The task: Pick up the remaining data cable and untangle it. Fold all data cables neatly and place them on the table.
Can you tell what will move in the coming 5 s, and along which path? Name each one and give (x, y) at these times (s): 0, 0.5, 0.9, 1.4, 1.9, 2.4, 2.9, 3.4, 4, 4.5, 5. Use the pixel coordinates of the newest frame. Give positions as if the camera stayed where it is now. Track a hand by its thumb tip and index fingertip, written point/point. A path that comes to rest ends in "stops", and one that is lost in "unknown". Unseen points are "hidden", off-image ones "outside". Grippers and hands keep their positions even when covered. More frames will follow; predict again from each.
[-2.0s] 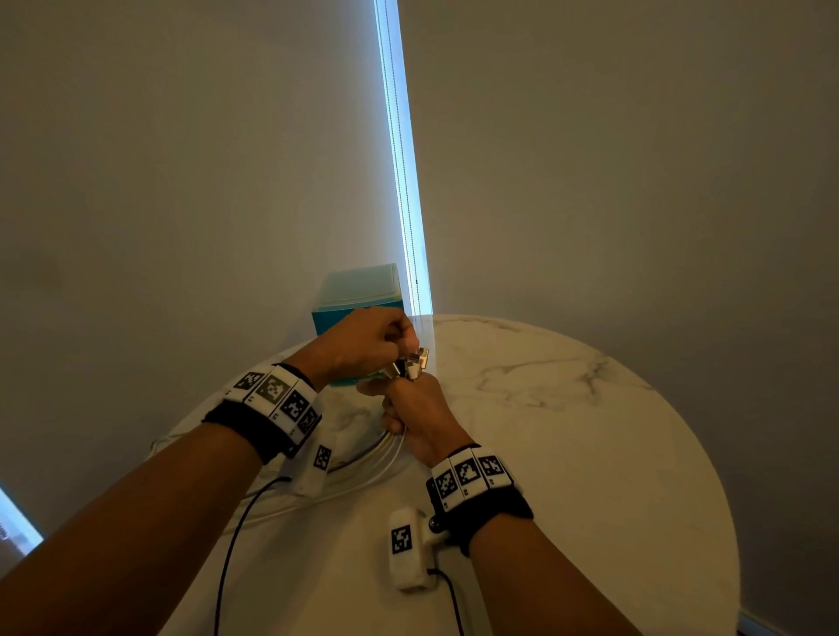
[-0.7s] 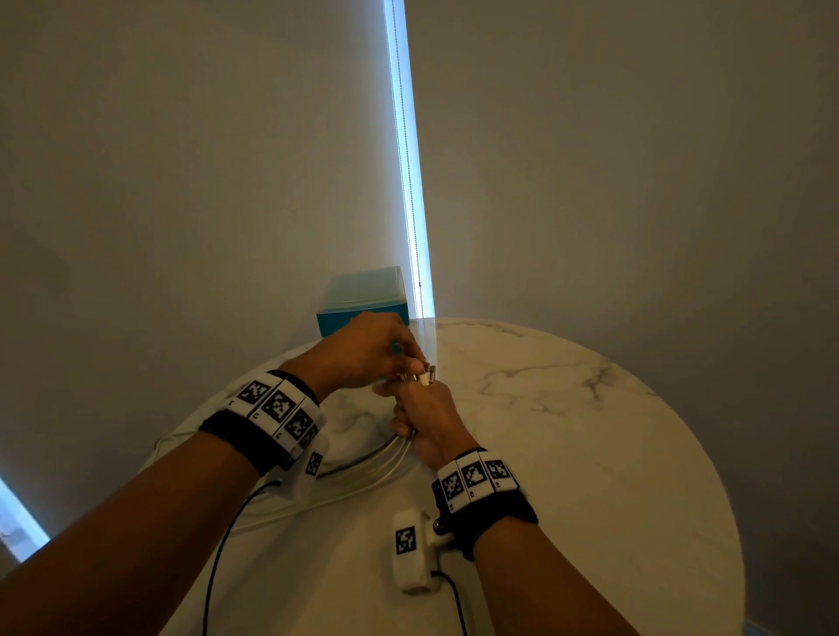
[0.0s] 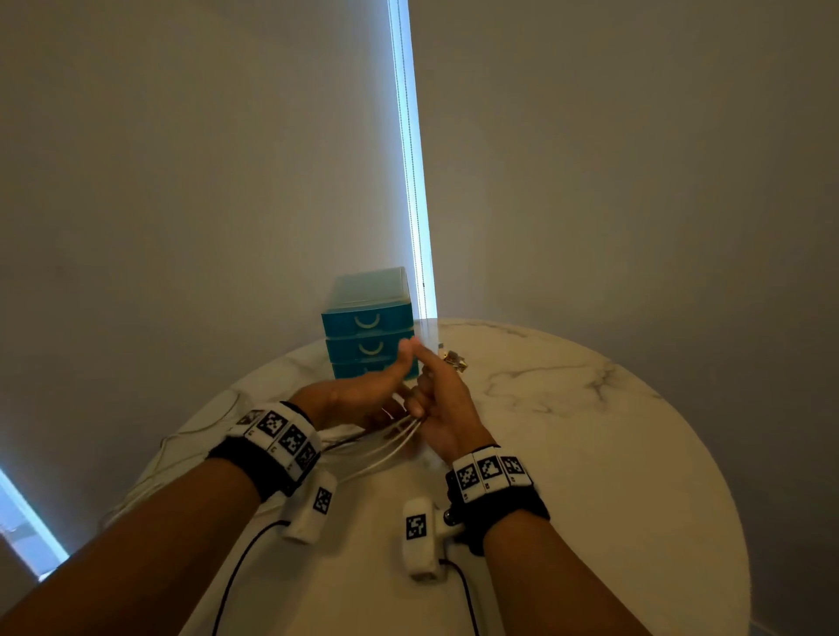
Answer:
bundle of white and dark data cables: (400, 430) (429, 392) (391, 370) (361, 379) (325, 351) (261, 359) (257, 354) (269, 363) (317, 352) (377, 323) (433, 362)
left hand: (413, 340)/(420, 402) (420, 362)/(417, 393) (367, 362)/(362, 368) (375, 358)/(375, 378) (307, 343)/(289, 383) (210, 382)/(185, 420) (200, 403)/(159, 409) (256, 340)/(251, 335) (274, 344)/(269, 380) (333, 318)/(349, 359) (409, 328)/(412, 371)
right hand: (411, 345)/(407, 366) (442, 344)/(433, 369) (407, 275)/(413, 264) (348, 309)/(355, 390) (335, 314)/(368, 360) (340, 286)/(356, 322) (362, 286)/(379, 318) (340, 303)/(357, 337) (354, 326)/(359, 378) (426, 330)/(392, 337) (423, 327)/(396, 371)

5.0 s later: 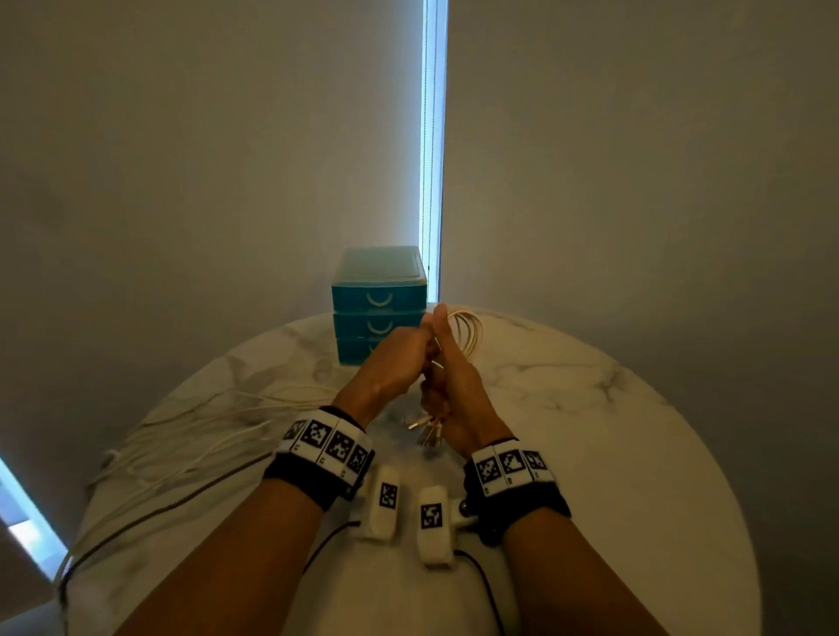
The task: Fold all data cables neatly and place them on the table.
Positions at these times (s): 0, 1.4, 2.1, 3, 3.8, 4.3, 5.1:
bundle of white and dark data cables: (452, 348) (452, 352) (451, 353) (423, 376) (458, 365) (464, 365) (388, 395)
left hand: (430, 310)/(431, 355) (478, 291)/(461, 282) (482, 333)/(480, 289) (416, 434)/(389, 459) (408, 391)/(381, 420) (398, 386)/(361, 413) (409, 349)/(406, 344)
right hand: (448, 310)/(411, 353) (401, 367)/(399, 386) (416, 347)/(400, 364) (421, 338)/(381, 336) (434, 351)/(444, 368) (457, 330)/(443, 360) (365, 414)/(380, 415)

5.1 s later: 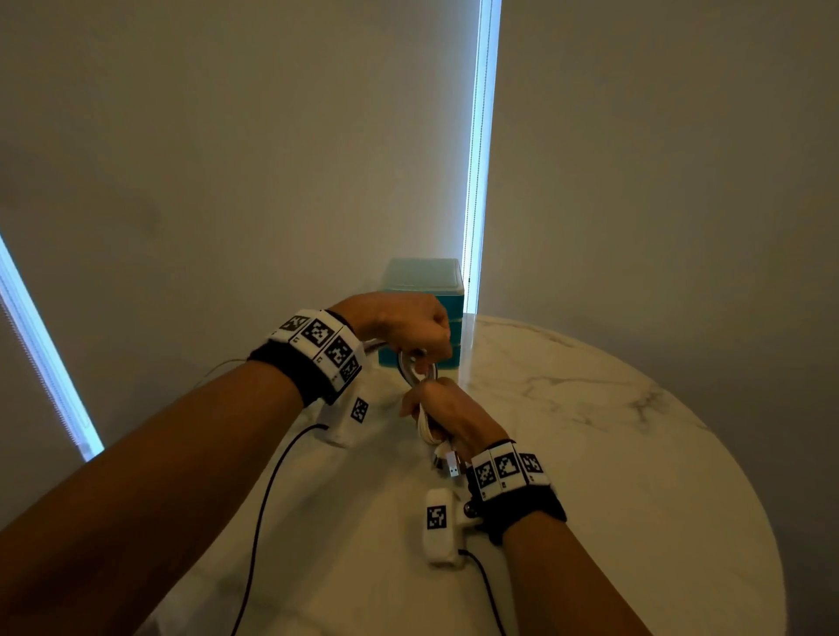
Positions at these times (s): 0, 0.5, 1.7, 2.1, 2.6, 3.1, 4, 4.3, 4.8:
bundle of white and dark data cables: (422, 393) (433, 384) (441, 380) (454, 361) (449, 362) (444, 362) (474, 372) (498, 373) (526, 362)
left hand: (443, 352)/(441, 347) (430, 355)/(450, 339) (442, 347)/(474, 347) (461, 326)/(495, 325) (461, 337)/(499, 332) (459, 321)/(467, 323) (449, 385)/(436, 395) (455, 388)/(446, 386) (401, 355)/(406, 337)
right hand: (400, 409)/(413, 411) (412, 399)/(421, 403) (412, 373)/(397, 372) (430, 357)/(413, 359) (402, 357)/(415, 374) (403, 365)/(411, 369) (471, 340)/(455, 340) (511, 331)/(522, 354) (577, 314)/(554, 330)

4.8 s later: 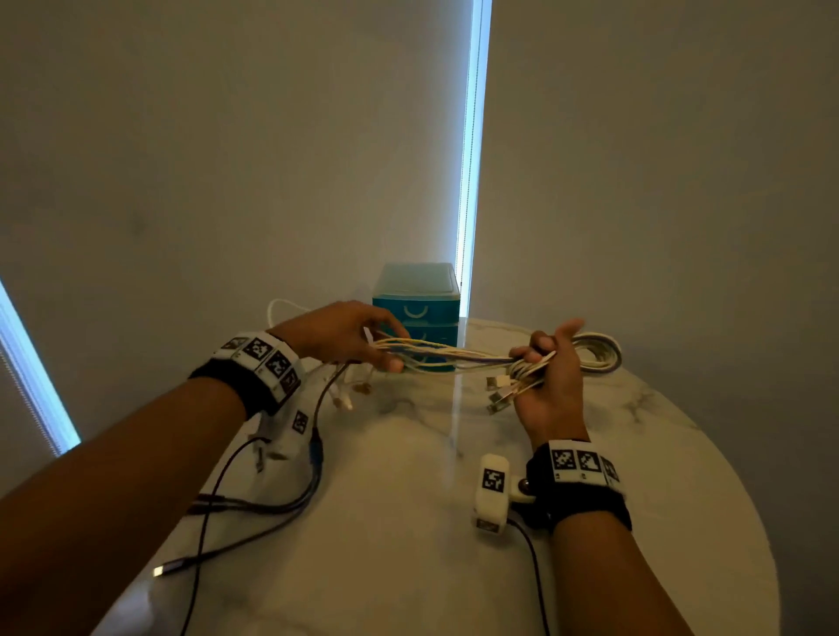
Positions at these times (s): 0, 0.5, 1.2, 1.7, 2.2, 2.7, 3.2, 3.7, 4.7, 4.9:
bundle of white and dark data cables: (524, 367) (517, 375) (540, 379) (516, 368) (515, 381) (548, 371) (490, 367) (467, 394) (456, 392) (456, 386)
left hand: (401, 361)/(405, 343) (425, 277)/(440, 267) (344, 386)/(341, 393) (495, 422)/(500, 373) (449, 343)/(444, 404) (461, 396)/(450, 404) (486, 318)/(465, 356) (500, 348)/(467, 353) (456, 353)/(465, 336) (465, 329)/(465, 320)
right hand: (573, 319)/(551, 335) (554, 316)/(533, 341) (593, 322)/(571, 350) (555, 310)/(530, 344) (549, 321)/(530, 342) (532, 320)/(528, 363) (484, 326)/(484, 392) (450, 390)/(451, 398) (432, 404)/(427, 412) (426, 387)/(414, 378)

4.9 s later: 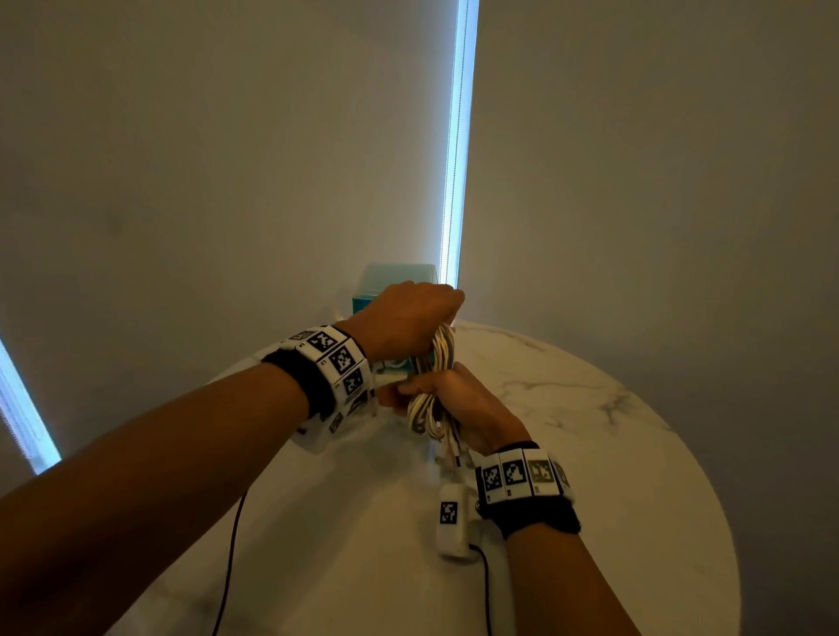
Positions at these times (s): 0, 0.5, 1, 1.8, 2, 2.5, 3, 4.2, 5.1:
bundle of white and dark data cables: (433, 387) (431, 371) (439, 365) (471, 363) (472, 366) (473, 371) (459, 367) stops
left hand: (442, 330)/(442, 321) (426, 359)/(435, 341) (410, 335)/(397, 352) (447, 335)/(462, 323) (452, 354)/(464, 341) (425, 311)/(415, 312) (445, 374)/(453, 381) (454, 362)/(446, 382) (444, 360)/(438, 383)
right hand: (402, 388)/(390, 379) (396, 358)/(394, 400) (430, 340)/(425, 397) (486, 320)/(439, 368) (454, 324)/(450, 373) (468, 327)/(447, 341) (452, 323)/(434, 341) (446, 335)/(443, 350) (467, 322)/(458, 321)

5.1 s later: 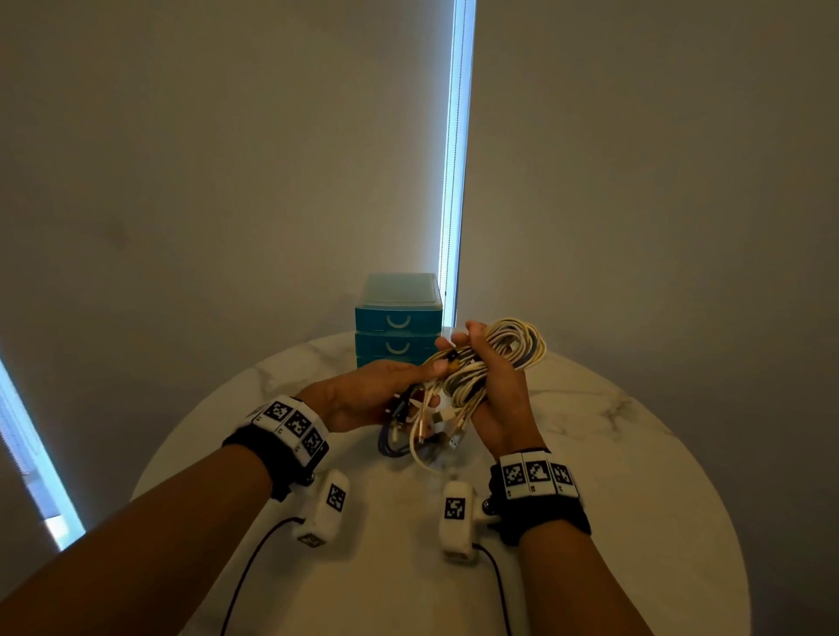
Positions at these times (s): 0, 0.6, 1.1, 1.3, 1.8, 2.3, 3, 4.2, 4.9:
bundle of white and dark data cables: (469, 374) (482, 382) (504, 376) (506, 370) (484, 363) (447, 362) (465, 357) (469, 361) (445, 394)
left hand: (450, 369)/(443, 392) (430, 413)/(423, 393) (439, 391)/(424, 400) (444, 371)/(421, 393) (437, 376)/(424, 377) (412, 368)/(406, 373) (449, 342)/(439, 362) (457, 347)/(451, 339) (391, 346)/(395, 322)
right hand: (471, 330)/(462, 330) (472, 337)/(476, 350) (491, 339)/(500, 354) (483, 334)/(491, 354) (461, 336)/(464, 362) (396, 387)/(411, 350) (439, 367)/(462, 357) (418, 371)/(439, 355) (435, 364)/(429, 372)

